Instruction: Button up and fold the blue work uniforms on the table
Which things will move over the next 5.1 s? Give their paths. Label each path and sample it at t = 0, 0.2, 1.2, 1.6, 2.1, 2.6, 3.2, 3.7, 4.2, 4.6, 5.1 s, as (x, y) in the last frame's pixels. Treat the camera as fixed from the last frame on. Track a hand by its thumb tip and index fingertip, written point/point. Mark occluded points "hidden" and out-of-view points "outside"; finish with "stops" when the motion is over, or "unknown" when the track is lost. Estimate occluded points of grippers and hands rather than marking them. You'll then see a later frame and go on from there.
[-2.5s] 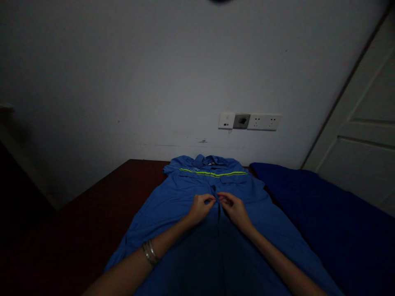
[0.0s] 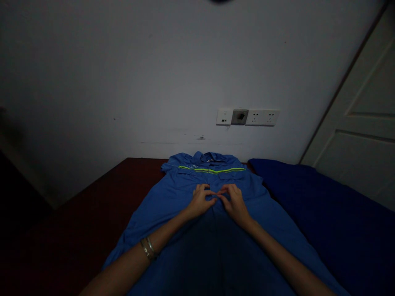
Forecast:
light blue work shirt with neon stripe: (216, 210) (216, 210) (216, 210) (216, 211) (216, 211) (215, 210) (215, 210) (216, 212) (216, 216) stops
left hand: (216, 200)/(218, 196) (216, 198)/(216, 195) (214, 202)/(218, 199) (215, 202)/(218, 200) (216, 201)/(217, 199) (217, 200)/(216, 198) (217, 200)/(217, 197) (216, 202)/(217, 198) (205, 220)/(209, 217) (210, 233)/(212, 230) (208, 230)/(209, 228)
right hand: (221, 195)/(220, 192) (221, 194)/(220, 194) (220, 200)/(217, 199) (219, 200)/(216, 199) (221, 199)/(219, 199) (221, 198)/(219, 198) (228, 196)/(223, 191) (229, 194)/(225, 189) (228, 196)/(225, 195) (226, 207)/(223, 207) (217, 234)/(221, 227)

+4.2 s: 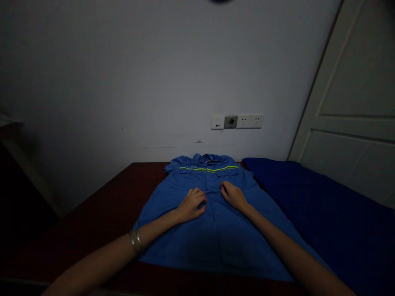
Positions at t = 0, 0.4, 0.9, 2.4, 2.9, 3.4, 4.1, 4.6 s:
left hand: (205, 207)/(207, 205) (209, 217)/(210, 215) (207, 215)/(208, 214) (213, 212)/(216, 211) stops
right hand: (223, 188)/(221, 187) (222, 196)/(219, 196) (215, 217)/(218, 212) (221, 203)/(219, 204) (219, 207)/(217, 207) (219, 208)/(216, 208) (218, 210)/(216, 209) (221, 213)/(214, 211)

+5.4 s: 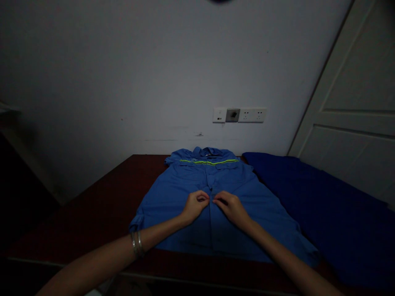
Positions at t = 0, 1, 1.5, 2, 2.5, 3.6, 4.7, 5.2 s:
left hand: (209, 202)/(209, 199) (212, 202)/(205, 192) (213, 203)/(215, 199) (215, 207)/(218, 203) (215, 208)/(214, 207) (216, 205)/(215, 202) stops

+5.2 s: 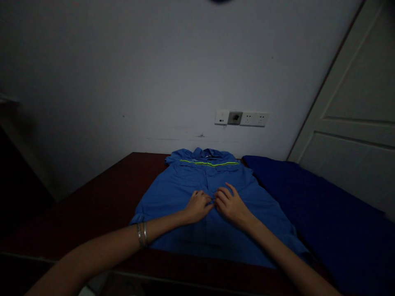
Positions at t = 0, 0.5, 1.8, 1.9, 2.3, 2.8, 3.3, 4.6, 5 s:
light blue work shirt with neon stripe: (214, 196) (214, 197) (214, 196) (214, 196) (214, 196) (216, 201) (212, 204) (215, 204) (214, 200)
left hand: (214, 205)/(213, 205) (217, 210)/(218, 199) (216, 200)/(217, 200) (216, 200)/(218, 201) (213, 206)/(217, 199) (207, 211)/(210, 211) (193, 155)/(197, 154) (215, 220)/(217, 221) (211, 184)/(215, 185)
right hand: (216, 202)/(215, 202) (218, 201)/(216, 200) (219, 199)/(218, 198) (219, 199)/(218, 198) (219, 206)/(217, 202) (218, 238)/(215, 234) (219, 250)/(209, 230) (228, 208)/(223, 208) (227, 176)/(224, 177)

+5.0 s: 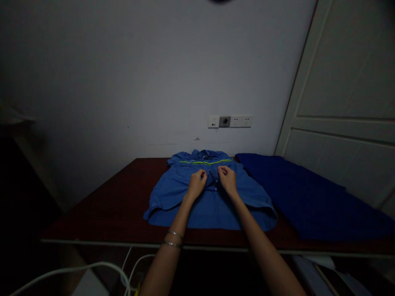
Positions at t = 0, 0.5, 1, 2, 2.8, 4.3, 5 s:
left hand: (206, 175)/(209, 175) (210, 179)/(208, 176) (211, 185)/(209, 178) (210, 186)/(208, 181) (209, 186)/(208, 179) (210, 186)/(211, 186) (209, 185)/(209, 180)
right hand: (218, 167)/(216, 169) (218, 171)/(215, 173) (215, 173)/(213, 175) (213, 180)/(212, 178) (212, 181)/(210, 180) stops

